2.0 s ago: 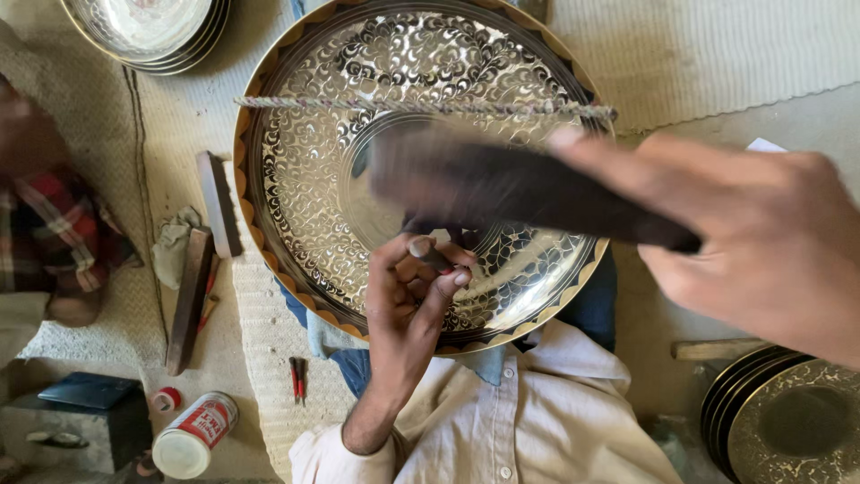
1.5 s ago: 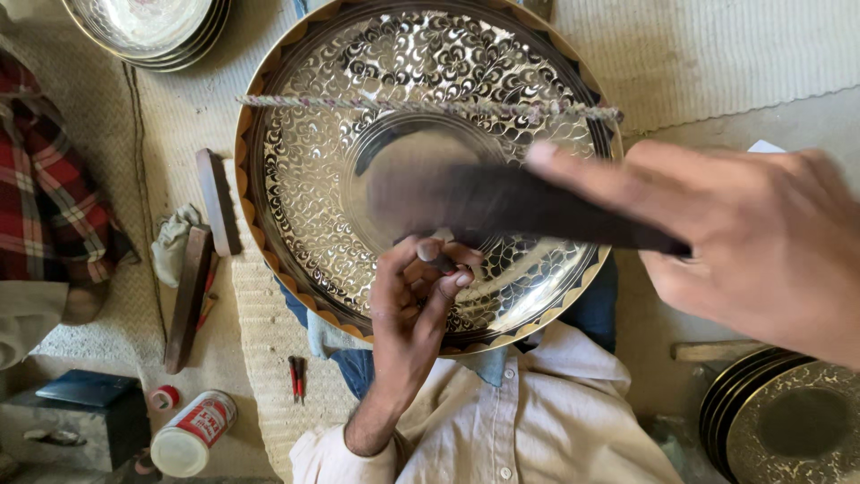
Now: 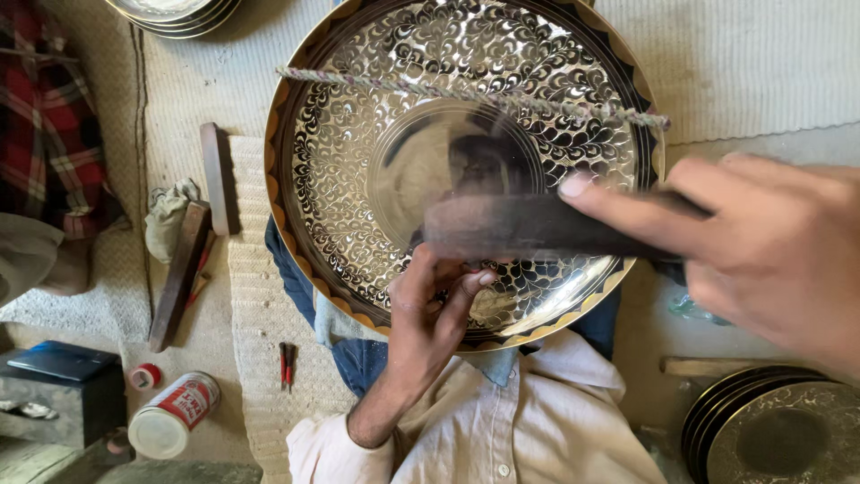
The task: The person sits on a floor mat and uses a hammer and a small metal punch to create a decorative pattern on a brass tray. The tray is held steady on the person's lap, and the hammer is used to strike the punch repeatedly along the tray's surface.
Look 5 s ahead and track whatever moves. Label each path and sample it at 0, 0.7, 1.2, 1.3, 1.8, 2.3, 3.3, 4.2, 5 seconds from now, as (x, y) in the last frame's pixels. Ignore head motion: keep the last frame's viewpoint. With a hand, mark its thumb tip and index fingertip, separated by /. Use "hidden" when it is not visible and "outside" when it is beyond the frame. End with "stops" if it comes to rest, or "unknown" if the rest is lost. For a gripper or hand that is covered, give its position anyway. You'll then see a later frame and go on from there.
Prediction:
dark wooden mallet stick: (564, 226) (780, 309) (821, 360) (828, 384) (787, 462) (765, 377) (728, 317) (698, 304) (683, 307)
metal punch with red band: hidden (479, 265) (550, 319) (548, 323) (553, 325) (552, 332) (560, 315) (560, 317) (551, 321)
left hand: (481, 273)/(472, 235) (486, 282)/(494, 226) (523, 340)/(587, 308) (520, 343)/(584, 316) (521, 345)/(583, 319) (520, 351)/(586, 325) (531, 342)/(588, 312) stops
right hand: (684, 242)/(609, 164) (646, 296)/(774, 254) (674, 372)/(752, 337) (686, 381)/(773, 351) (797, 460)/(780, 433) (712, 391)/(756, 364) (709, 371)/(782, 319) (731, 358)/(787, 309) (732, 353)/(810, 294)

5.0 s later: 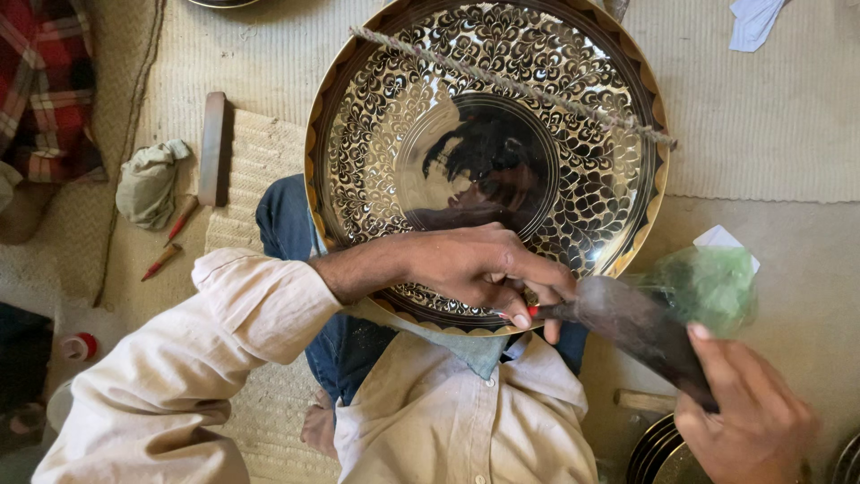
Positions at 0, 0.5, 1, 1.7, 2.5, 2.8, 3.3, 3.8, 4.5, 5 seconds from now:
dark wooden mallet stick: (645, 336) (718, 347) (720, 382) (765, 428) (647, 313) (736, 292) (639, 306) (725, 287) (676, 302) (749, 361)
metal punch with red band: (551, 312) (559, 315) (548, 266) (548, 304) (552, 293) (554, 292) (549, 297) (553, 295) (538, 263) (540, 280)
left hand: (527, 327)/(585, 309) (522, 323)/(585, 309) (535, 294)/(569, 253) (522, 321)/(574, 296) (527, 313)/(559, 290) (528, 310)/(564, 287) (530, 319)/(580, 284) (528, 319)/(577, 286) (530, 292)/(563, 251) (524, 308)/(554, 266)
right hand: (683, 382)/(748, 328) (676, 378)/(719, 326) (607, 338)/(707, 327) (687, 383)/(771, 387) (667, 362)/(728, 301) (667, 359)/(716, 299) (666, 353)/(726, 291) (664, 348)/(719, 292) (610, 334)/(671, 302) (656, 329)/(797, 322)

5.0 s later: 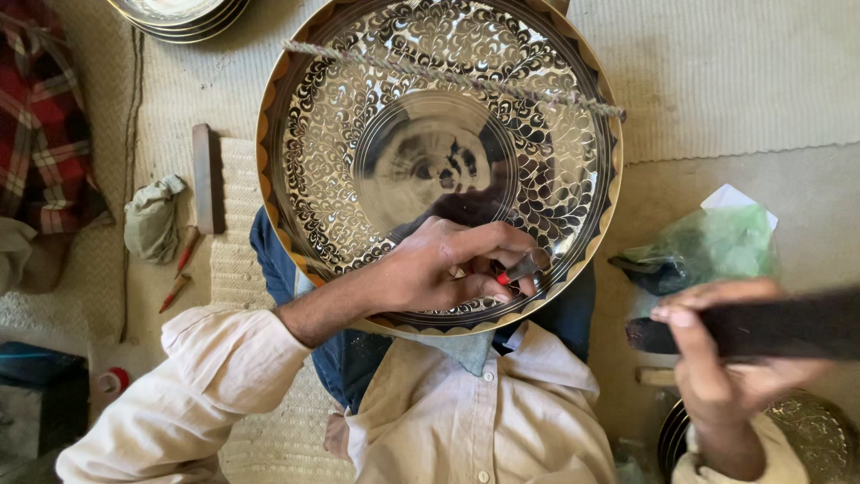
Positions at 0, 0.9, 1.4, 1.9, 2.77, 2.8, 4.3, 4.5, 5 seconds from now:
dark wooden mallet stick: (759, 329) (678, 217) (603, 253) (678, 224) (673, 217) (699, 209) (665, 201) (669, 207) (620, 245)
metal punch with red band: (520, 269) (522, 262) (516, 266) (523, 263) (510, 246) (510, 245) (518, 253) (520, 253) (518, 260)
left hand: (507, 299)/(532, 253) (511, 295)/(535, 237) (506, 290)/(533, 237) (506, 292)/(532, 236) (507, 278)/(526, 232) stops
right hand: (657, 303)/(808, 283) (668, 309)/(697, 221) (670, 301)/(697, 221) (675, 300)/(701, 223) (661, 301)/(701, 217) (660, 296)/(711, 213) (678, 282)/(688, 193) (677, 280)/(685, 193) (689, 285)/(703, 204)

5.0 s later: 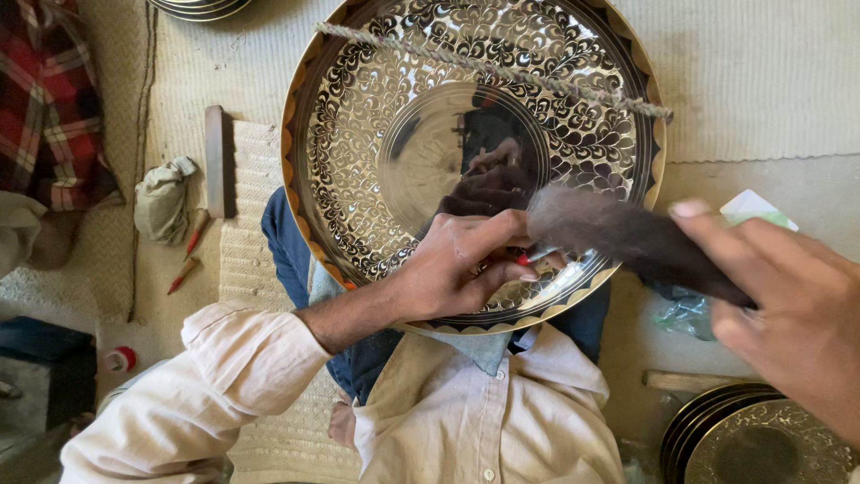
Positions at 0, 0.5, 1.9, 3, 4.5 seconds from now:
dark wooden mallet stick: (638, 242) (750, 213) (573, 334) (782, 276) (731, 263)
metal punch with red band: (535, 254) (479, 241) (344, 467) (552, 258) (551, 274)
left hand: (522, 270)/(547, 223) (474, 280)/(481, 261) (376, 331)/(379, 329) (540, 299)/(578, 235) (535, 307)/(573, 250)
right hand: (709, 286)/(731, 203) (646, 279)/(731, 218) (609, 252)/(626, 223) (658, 331)/(709, 278) (724, 326)/(759, 262)

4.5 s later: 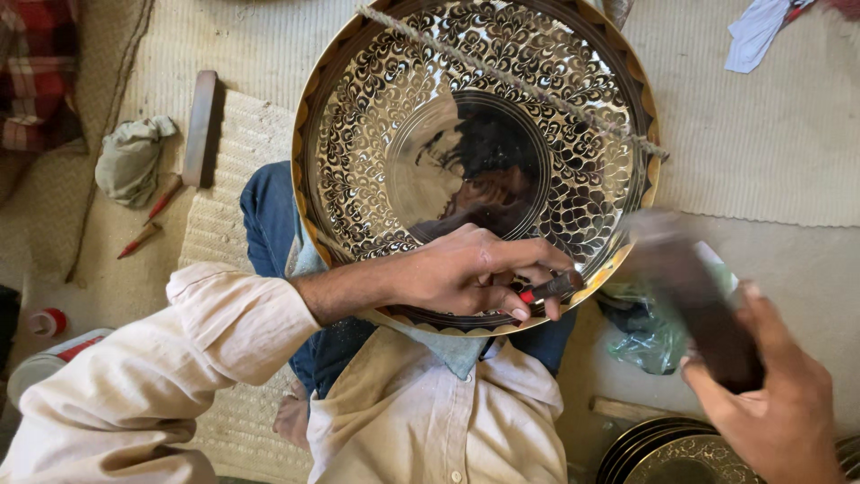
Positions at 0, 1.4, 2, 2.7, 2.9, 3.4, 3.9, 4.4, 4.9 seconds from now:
dark wooden mallet stick: (696, 302) (691, 307) (663, 285) (761, 260) (601, 274) (634, 265) (623, 279) (654, 282) (774, 239)
metal punch with red band: (551, 288) (546, 292) (540, 254) (539, 282) (539, 282) (541, 280) (538, 281) (537, 280) (543, 275)
left hand: (531, 318)/(576, 267) (526, 320)/(567, 279) (537, 288)/(566, 236) (522, 303)/(558, 261) (528, 303)/(559, 265) (520, 301)/(555, 260) (520, 303)/(556, 262) (523, 307)/(554, 268) (525, 296)/(561, 256)
right hand: (683, 359)/(721, 304) (712, 359)/(727, 283) (675, 350)/(705, 278) (679, 311)/(721, 275) (660, 315)/(693, 251) (657, 332)/(674, 246) (677, 332)/(709, 248) (684, 342)/(694, 260) (674, 317)/(694, 271)

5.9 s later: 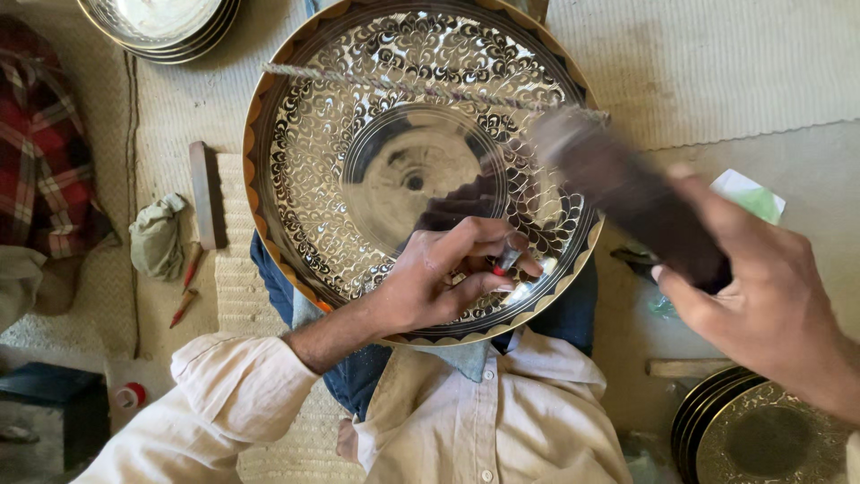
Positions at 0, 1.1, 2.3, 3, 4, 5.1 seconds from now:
dark wooden mallet stick: (632, 199) (610, 246) (623, 218) (614, 231) (645, 231) (635, 222)
right hand: (676, 274)/(661, 187) (696, 281)/(689, 193) (712, 262)/(684, 190) (677, 275)/(655, 196) (706, 289)/(690, 211) (709, 284)/(697, 215)

